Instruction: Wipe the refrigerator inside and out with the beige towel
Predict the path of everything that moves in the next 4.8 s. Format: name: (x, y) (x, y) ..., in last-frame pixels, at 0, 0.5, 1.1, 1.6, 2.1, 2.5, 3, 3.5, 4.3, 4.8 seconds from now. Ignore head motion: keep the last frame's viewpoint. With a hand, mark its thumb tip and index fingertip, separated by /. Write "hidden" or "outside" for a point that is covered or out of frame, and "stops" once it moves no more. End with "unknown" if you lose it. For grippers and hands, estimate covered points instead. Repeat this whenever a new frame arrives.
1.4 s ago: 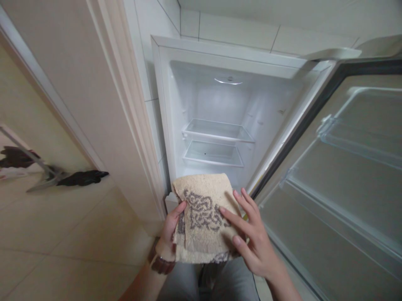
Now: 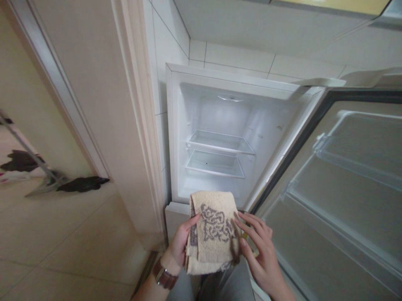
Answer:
beige patterned towel: (213, 232) (217, 235) (219, 236) (217, 237) (218, 239) (218, 239) (220, 241) (224, 243) (226, 247) (227, 246)
left hand: (203, 218)/(218, 219) (207, 220)/(220, 226) (209, 221)/(224, 226) (208, 222)/(224, 226) (207, 223)/(223, 226) (209, 223)/(223, 228) (210, 224)/(227, 231) (214, 226)/(229, 236) stops
right hand: (239, 239)/(232, 221) (244, 233)/(242, 216) (243, 232)/(241, 218) (242, 232)/(240, 219) (242, 233)/(240, 219) (242, 234)/(240, 220) (245, 229)/(240, 217) (249, 227)/(238, 221) (251, 228)/(233, 224) (251, 228)/(234, 225)

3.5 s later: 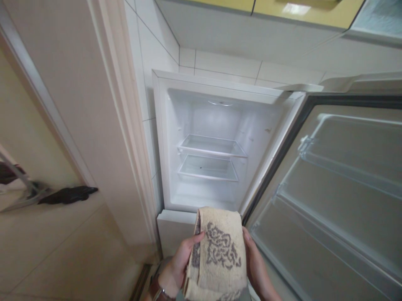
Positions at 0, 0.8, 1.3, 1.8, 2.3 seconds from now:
left hand: (206, 235)/(223, 244) (208, 237)/(223, 246) (206, 238)/(223, 247) (207, 239)/(225, 246) (210, 240)/(216, 239)
right hand: (243, 233)/(233, 227) (244, 234)/(227, 230) (244, 235)/(228, 232) (244, 236)/(226, 237) (240, 246)/(224, 250)

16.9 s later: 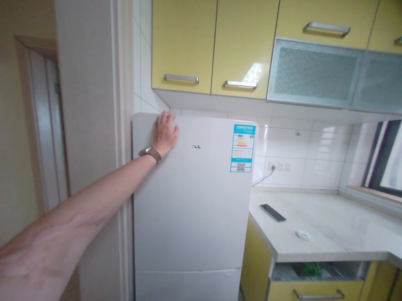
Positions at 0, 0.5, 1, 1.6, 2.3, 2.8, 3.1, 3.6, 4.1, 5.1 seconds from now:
beige patterned towel: hidden (262, 197) (243, 137) (244, 110) (239, 114) stops

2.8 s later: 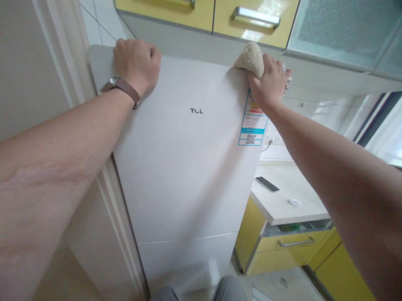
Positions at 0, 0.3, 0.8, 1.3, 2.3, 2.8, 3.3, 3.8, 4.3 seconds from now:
left hand: (153, 47)/(153, 55) (153, 47)/(155, 56) (155, 45)/(155, 55) (156, 45)/(161, 57) (154, 46)/(158, 58) (156, 46)/(159, 57) (155, 44)/(160, 57) (155, 45)/(156, 57) (154, 45)/(153, 57)
right hand: (251, 74)/(254, 70) (251, 75)/(255, 70) (251, 75)/(255, 69) (251, 75)/(254, 70) (251, 77)/(254, 72) (250, 76)/(254, 72) (251, 76)/(254, 72) (250, 76)/(255, 70) (252, 83)/(255, 65)

